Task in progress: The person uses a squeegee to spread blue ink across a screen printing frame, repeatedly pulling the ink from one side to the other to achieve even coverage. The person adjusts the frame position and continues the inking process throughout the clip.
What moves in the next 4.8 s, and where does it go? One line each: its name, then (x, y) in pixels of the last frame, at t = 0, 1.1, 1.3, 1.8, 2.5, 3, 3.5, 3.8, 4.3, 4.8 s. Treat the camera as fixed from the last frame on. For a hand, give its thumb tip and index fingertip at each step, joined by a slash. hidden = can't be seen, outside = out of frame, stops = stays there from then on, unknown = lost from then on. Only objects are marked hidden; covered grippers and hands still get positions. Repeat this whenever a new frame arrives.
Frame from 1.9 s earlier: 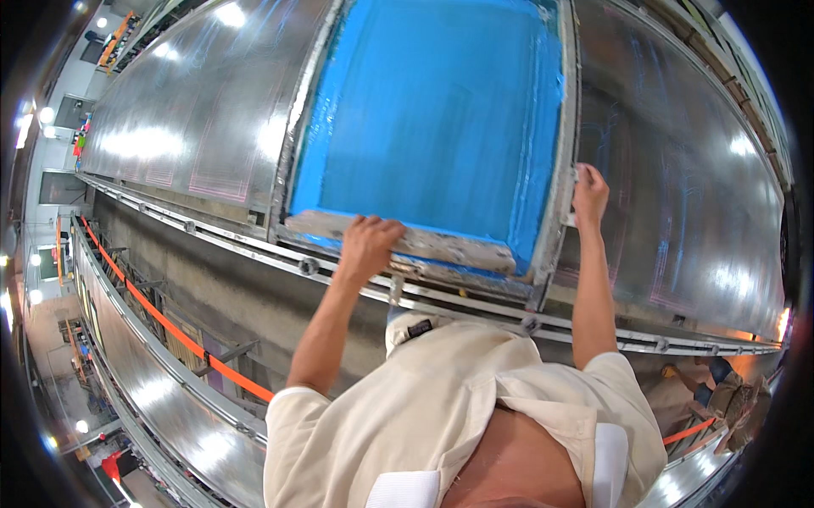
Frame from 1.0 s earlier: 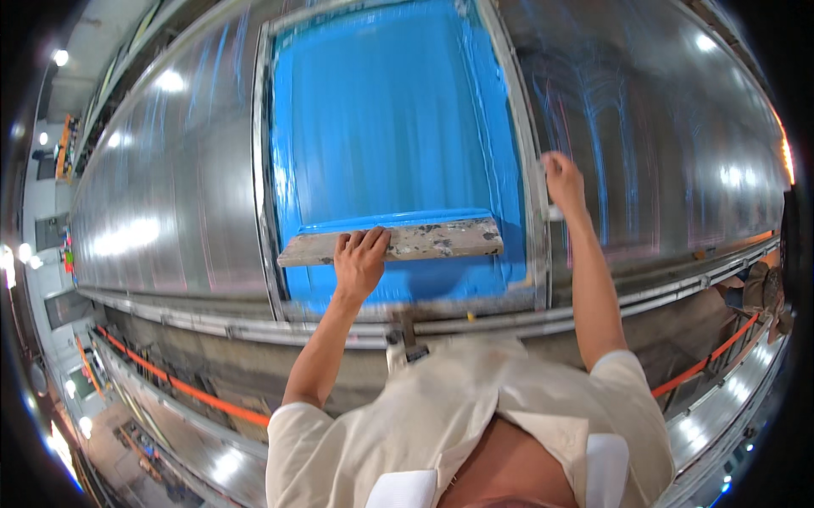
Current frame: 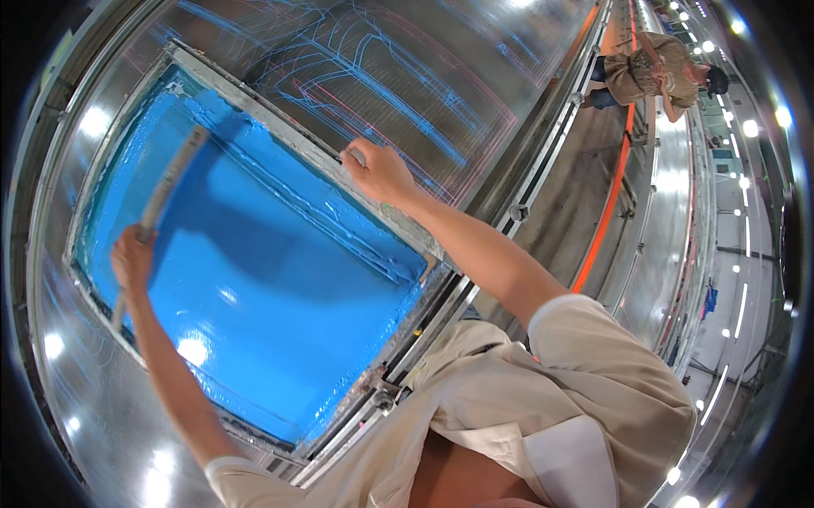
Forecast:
long wooden squeegee: (153, 218) (348, 356) (346, 364) (339, 374) (356, 386) (144, 238) (109, 184) (161, 251) (352, 374) (346, 395)
metal screen printing frame with blue mesh: (242, 260) (234, 243) (233, 261) (222, 276) (223, 276) (201, 267) (220, 246) (223, 262) (227, 277) (223, 280)
left hand: (151, 234)/(137, 227) (347, 363)/(341, 353) (353, 375)/(343, 362) (340, 393)/(330, 378) (348, 406)/(340, 390) (138, 251)/(136, 238) (111, 200)/(102, 192) (165, 265)/(151, 255) (344, 401)/(339, 382) (340, 415)/(331, 405)
right hand: (345, 157)/(350, 154) (347, 103)/(346, 106) (344, 98)/(341, 98) (330, 159)/(329, 155) (328, 163)/(327, 160) (342, 160)/(344, 159) (348, 165)/(348, 166) (338, 161)/(339, 163) (320, 160)/(318, 158) (328, 143)/(326, 143)

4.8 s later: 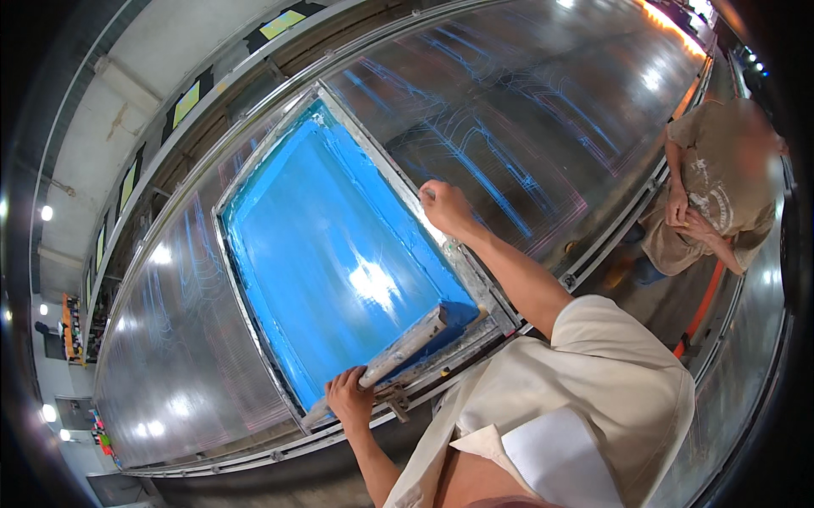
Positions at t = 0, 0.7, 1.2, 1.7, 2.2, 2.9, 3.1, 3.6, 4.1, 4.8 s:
long wooden squeegee: (378, 368) (383, 359) (394, 377) (345, 310) (271, 182) (327, 276) (385, 356) (385, 362) (382, 365) (393, 384)
metal screen printing frame with blue mesh: (337, 254) (338, 257) (337, 264) (328, 257) (325, 247) (335, 267) (340, 273) (338, 258) (330, 268) (335, 272)
left hand: (365, 381)/(363, 368) (377, 373)/(374, 359) (381, 393)/(383, 375) (334, 321)/(336, 305) (272, 189)/(267, 182) (317, 281)/(323, 270) (377, 362)/(379, 349) (388, 366)/(386, 364) (387, 376)/(381, 365) (391, 396)/(387, 380)
right hand: (423, 196)/(424, 197) (422, 218)/(422, 216) (426, 215)/(425, 213) (432, 217)/(434, 213) (438, 220)/(444, 218) (440, 209)/(443, 206) (438, 207)/(439, 211) (446, 192)/(448, 191) (441, 198)/(440, 195) (447, 210)/(445, 208)

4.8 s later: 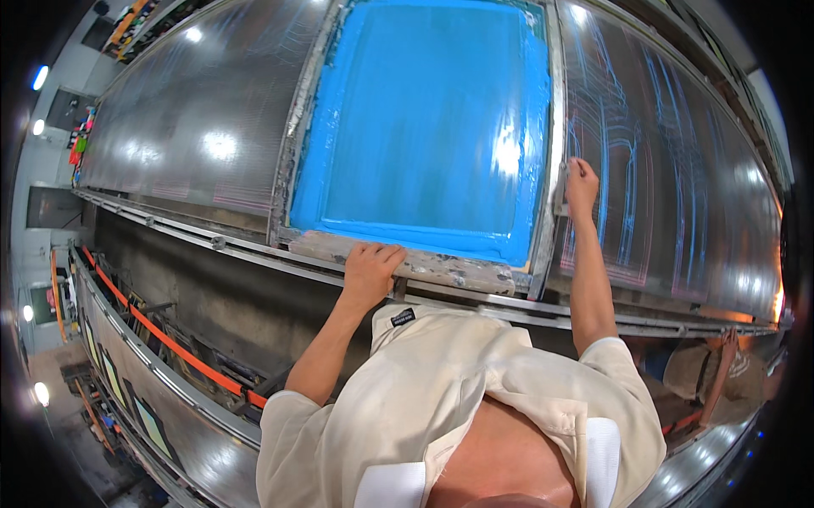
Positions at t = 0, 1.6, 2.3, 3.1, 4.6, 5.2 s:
long wooden squeegee: (402, 263) (436, 73) (404, 248) (401, 245) (475, 20) (437, 235)
metal screen printing frame with blue mesh: (430, 124) (430, 133) (422, 123) (412, 125) (491, 109) (475, 119)
left hand: (387, 272)/(401, 253) (433, 74)/(440, 72) (401, 252)/(409, 238) (394, 249)/(403, 237) (471, 25)/(471, 17) (415, 233)/(434, 220)
right hand: (571, 165)/(568, 164) (571, 170)/(572, 180) (572, 168)/(574, 169) (558, 167)/(556, 165) (584, 184)/(584, 192) (581, 176)/(577, 179)

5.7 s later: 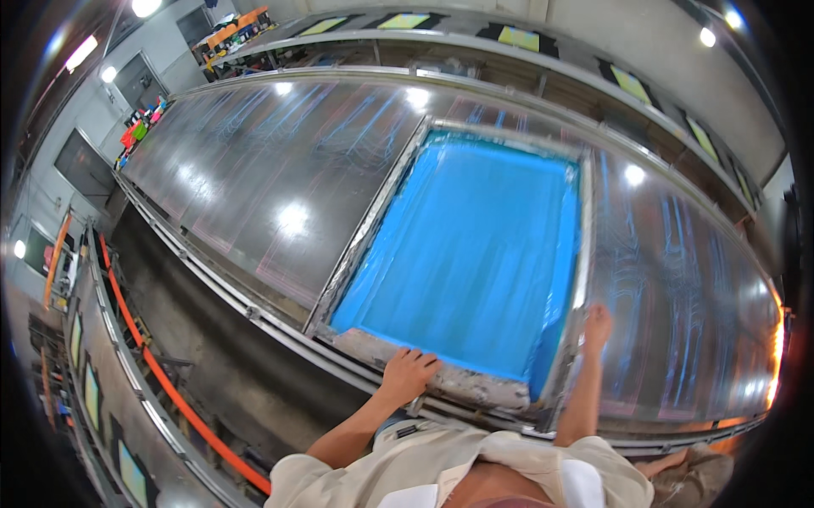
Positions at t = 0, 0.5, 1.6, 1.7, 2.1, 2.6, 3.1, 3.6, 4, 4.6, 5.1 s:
long wooden squeegee: (430, 372) (426, 363) (449, 268) (463, 225) (493, 150) (480, 188) (429, 356) (432, 356) (399, 318) (378, 334) (453, 164)
metal screen printing frame with blue mesh: (468, 251) (471, 248) (474, 242) (475, 238) (480, 237) (466, 248) (455, 258) (464, 244) (452, 192) (456, 203) (458, 189)
left hand: (419, 372)/(433, 361) (410, 364)/(427, 355) (432, 262)/(447, 258) (447, 222)/(459, 219) (489, 155)/(490, 147) (477, 194)/(482, 188) (416, 356)/(435, 345) (426, 356)/(435, 345) (383, 319)/(400, 309) (353, 328)/(375, 321) (441, 160)/(450, 159)
right hand: (587, 304)/(587, 302) (573, 302)/(574, 301) (568, 307)/(568, 310) (569, 307)/(569, 312) (568, 313)/(571, 319) (576, 309)/(577, 314) (574, 295)/(568, 302) (607, 271)/(603, 273) (580, 258)/(577, 258) (566, 258)/(563, 261) (567, 265)/(567, 270)

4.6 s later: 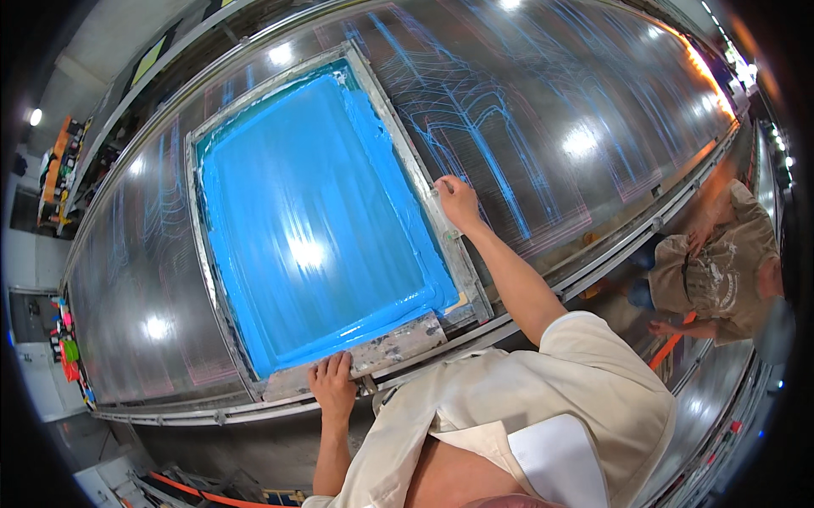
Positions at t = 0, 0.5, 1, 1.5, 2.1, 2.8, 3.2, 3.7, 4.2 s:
long wooden squeegee: (356, 359) (290, 187) (267, 112) (310, 238) (360, 346) (343, 337) (347, 366) (304, 282) (248, 132)
metal screen printing frame with blue mesh: (318, 218) (310, 202) (323, 187) (319, 206) (309, 206) (306, 215) (311, 218) (308, 212) (295, 207)
left hand: (340, 370)/(346, 355) (278, 193)/(284, 185) (269, 120)/(263, 111) (296, 241)/(302, 230) (350, 351)/(354, 335) (335, 356)/(334, 336) (338, 385)/(335, 359) (292, 299)/(289, 275) (250, 139)/(247, 128)
right hand: (436, 183)/(437, 183) (441, 191)/(445, 191) (437, 197)/(446, 199) (437, 186)/(439, 187) (442, 175)/(443, 174) (408, 179)/(408, 178) (409, 185)/(408, 186) (413, 184)/(414, 183) (417, 185)/(421, 184)

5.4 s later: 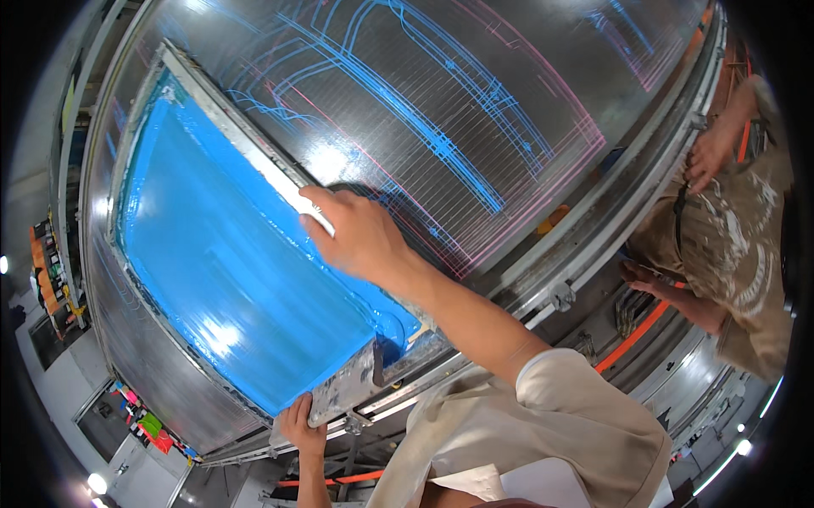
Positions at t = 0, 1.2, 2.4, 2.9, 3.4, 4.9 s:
long wooden squeegee: (328, 399) (333, 384) (337, 355) (341, 372) (198, 235) (323, 348)
metal screen printing frame with blue mesh: (235, 254) (214, 258) (233, 256) (245, 258) (237, 245) (252, 220)
left hand: (322, 411)/(307, 396) (332, 398)/(320, 380) (344, 362)/(332, 352) (346, 382)/(333, 369) (202, 247)/(193, 234) (331, 351)/(328, 349)
right hand: (306, 221)/(309, 191) (340, 168)/(343, 163) (348, 138)/(350, 128) (342, 138)/(347, 126) (365, 154)/(374, 147) (356, 95)/(361, 89)

